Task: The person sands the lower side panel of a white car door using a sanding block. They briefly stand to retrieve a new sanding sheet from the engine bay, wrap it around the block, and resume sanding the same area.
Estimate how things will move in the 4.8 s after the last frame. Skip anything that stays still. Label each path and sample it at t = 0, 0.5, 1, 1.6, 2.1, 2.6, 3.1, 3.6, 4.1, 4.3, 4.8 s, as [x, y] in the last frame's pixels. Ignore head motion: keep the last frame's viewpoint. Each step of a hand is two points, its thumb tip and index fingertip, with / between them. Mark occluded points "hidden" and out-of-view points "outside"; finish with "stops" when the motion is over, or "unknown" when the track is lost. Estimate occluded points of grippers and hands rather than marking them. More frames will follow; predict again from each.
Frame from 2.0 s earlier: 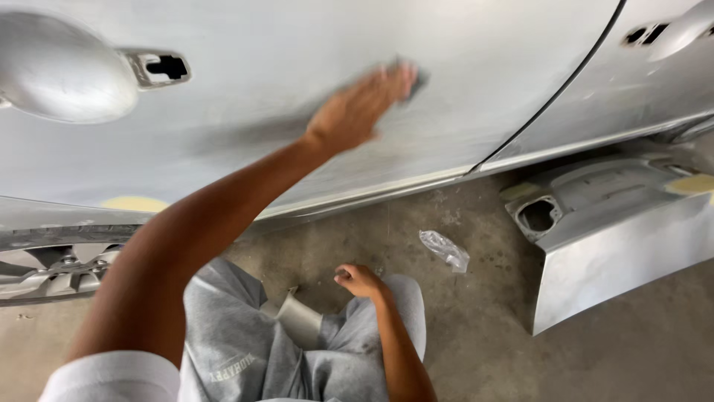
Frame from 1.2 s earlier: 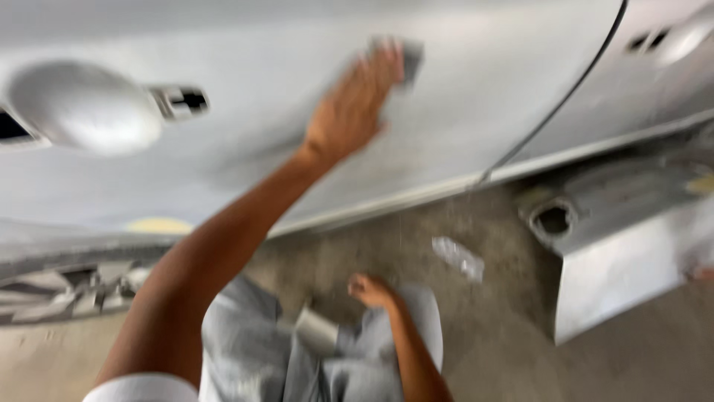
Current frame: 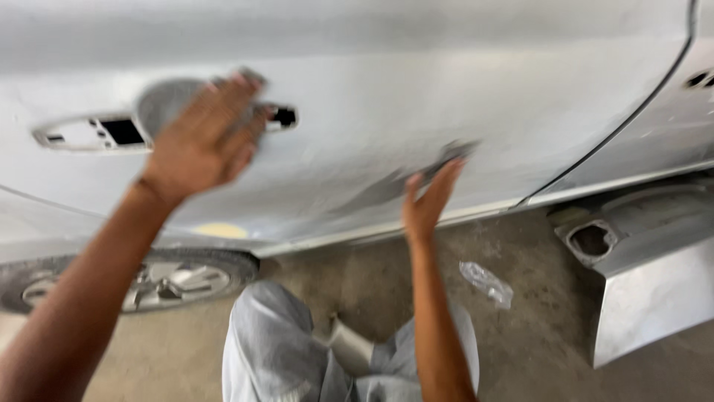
grey sanding block: [455, 154] [481, 150] [375, 153] [336, 166] [357, 179] [443, 222] [448, 217] [424, 213] [423, 213] [428, 209] [469, 149]
left hand: [267, 141]/[279, 106] [241, 144]/[228, 141] [245, 139]/[223, 149] [245, 133]/[223, 148] stops
right hand: [410, 173]/[453, 156] [424, 161]/[470, 152] [337, 197]/[382, 165] [318, 207]/[338, 183] [351, 185]/[361, 181] [441, 207]/[430, 220] [491, 217]/[436, 207] [424, 212]/[422, 177] [410, 226]/[425, 188] [423, 208]/[428, 187] [460, 143]/[478, 142]

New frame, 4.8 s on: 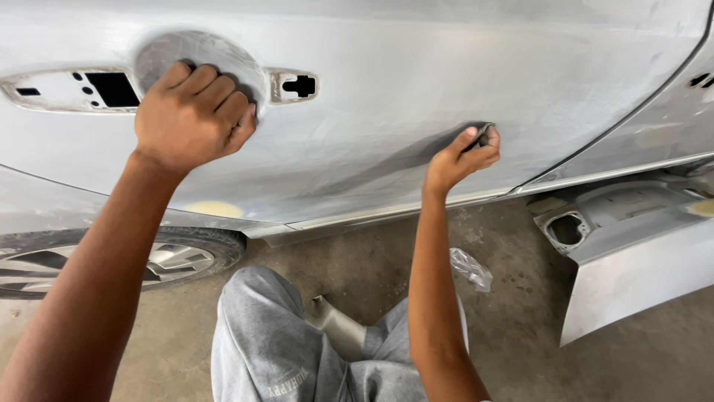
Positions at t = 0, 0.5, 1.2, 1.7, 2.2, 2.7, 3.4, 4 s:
grey sanding block: [479, 136] [485, 141] [482, 131] [400, 134] [391, 141] [468, 125] [374, 146] [491, 127]
left hand: [246, 100]/[221, 114] [251, 100]/[222, 117] [258, 105]/[227, 122] [251, 97]/[225, 121] [247, 95]/[223, 120] [242, 104]/[215, 128] [239, 97]/[215, 125] [253, 107]/[226, 123]
right hand: [471, 129]/[487, 129] [410, 146]/[461, 136] [421, 147]/[466, 128] [391, 146]/[398, 148] [406, 142]/[403, 146] [448, 130]/[439, 134] [384, 153]/[387, 152] [477, 124]/[463, 130]

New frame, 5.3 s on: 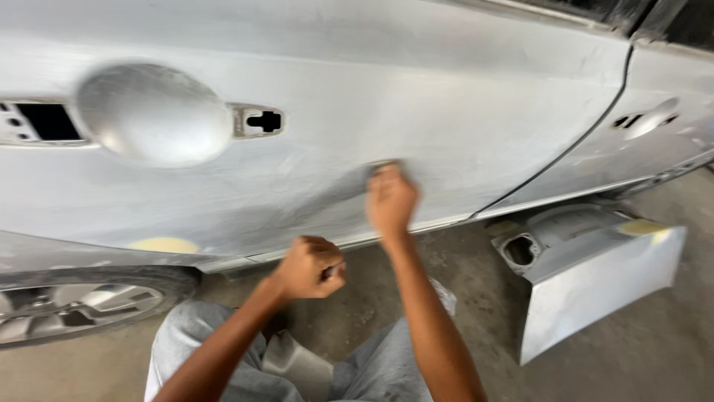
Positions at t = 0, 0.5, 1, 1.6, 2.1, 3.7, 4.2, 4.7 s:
grey sanding block: [385, 170] [427, 181] [461, 173] [356, 287] hidden hidden outside outside
left hand: [335, 271]/[328, 273] [334, 265]/[329, 268] [323, 257]/[314, 266] [335, 287]/[328, 288] [550, 353]/[546, 324] [710, 354]/[673, 327] outside outside
right hand: [398, 174]/[396, 177] [429, 174]/[425, 175] [464, 174]/[457, 179] [367, 279]/[371, 287] [534, 329]/[531, 337] outside unknown

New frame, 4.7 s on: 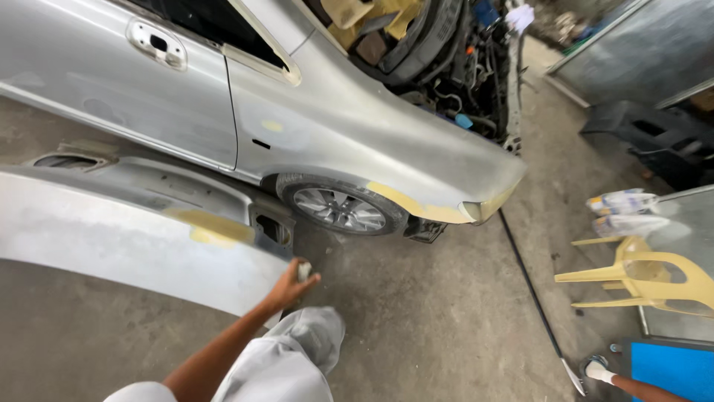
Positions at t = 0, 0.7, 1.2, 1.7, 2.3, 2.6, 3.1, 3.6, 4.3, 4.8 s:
grey sanding block: [303, 271] [317, 135] [328, 16] [319, 6] outside outside outside outside outside outside
curled yellow sandpaper sheet: [346, 9] [346, 9] outside outside [332, 1] stops
left hand: [316, 278]/[308, 265] [336, 64]/[342, 44] [334, 14]/[326, 1] outside [335, 37]/[339, 35] [323, 13]/[328, 2] outside outside outside outside
right hand: [420, 371]/[418, 371] [421, 229]/[419, 228] [429, 149]/[424, 148] [401, 158]/[396, 157] [414, 169]/[411, 167] [411, 179]/[408, 177] [411, 184]/[409, 181] [412, 190]/[411, 188] stops

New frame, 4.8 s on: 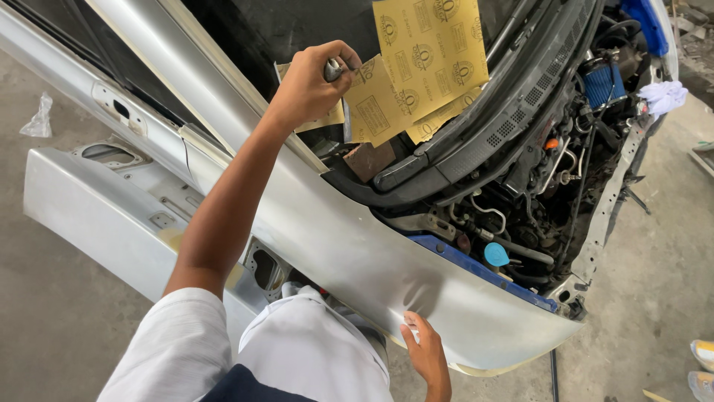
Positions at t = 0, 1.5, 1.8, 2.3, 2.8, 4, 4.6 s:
grey sanding block: [334, 69] [285, 50] [294, 55] [316, 82] [342, 114] [388, 256] hidden
creased yellow sandpaper sheet: [361, 128] [361, 128] [361, 128] [371, 96] [395, 118] [468, 247] [422, 139]
small yellow sandpaper piece: [377, 98] [336, 61] [324, 56] [323, 71] [323, 71] [323, 71] [337, 133]
left hand: [348, 73]/[352, 71] [301, 47]/[299, 36] [298, 56]/[298, 29] [355, 116]/[366, 112] [379, 117]/[376, 117] [404, 253]/[417, 254] [341, 172]/[342, 160]
right hand: [402, 325]/[406, 314] [416, 310]/[418, 309] [413, 314]/[417, 309] [411, 317]/[416, 311] [408, 303]/[410, 294] [501, 277]/[481, 253] [394, 261]/[382, 246]

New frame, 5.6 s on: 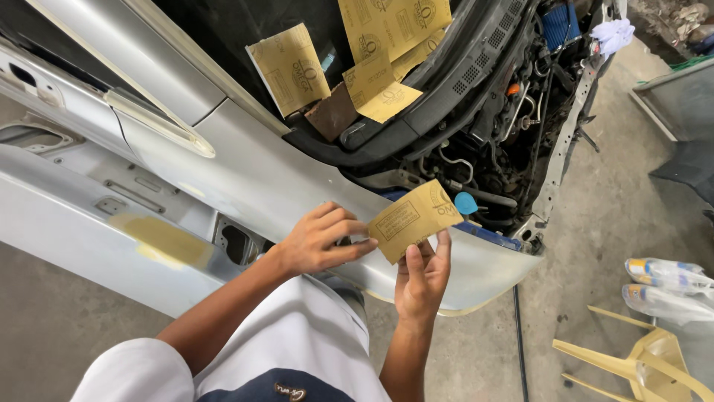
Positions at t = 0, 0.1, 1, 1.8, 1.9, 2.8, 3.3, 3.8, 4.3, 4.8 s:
grey sanding block: [344, 240] [340, 233] [354, 229] hidden hidden hidden [252, 113] [227, 105] [223, 115] [234, 132]
curled yellow sandpaper sheet: [289, 70] [289, 70] [289, 70] [289, 70] [284, 70] [282, 67] [279, 66] [276, 81] [269, 81] [286, 108]
small yellow sandpaper piece: [414, 220] [413, 220] [421, 228] [378, 285] [382, 287] [387, 292] [388, 295] [392, 296] [389, 288] [385, 45]
left hand: [361, 246]/[374, 241] [361, 245]/[374, 239] [377, 242]/[384, 220] [256, 109]/[267, 91] [255, 112]/[263, 94] [260, 119]/[269, 97] [256, 118]/[262, 100] [243, 98]/[240, 89] [239, 108]/[237, 93] [257, 128]/[248, 114]
right hand: [412, 248]/[432, 217] [410, 249]/[446, 216] [415, 263]/[464, 229] [393, 274]/[379, 254] [396, 278]/[383, 256] [397, 278]/[386, 259] [399, 282]/[388, 263] [402, 285]/[393, 264] [399, 279]/[389, 259] [368, 189]/[393, 139]

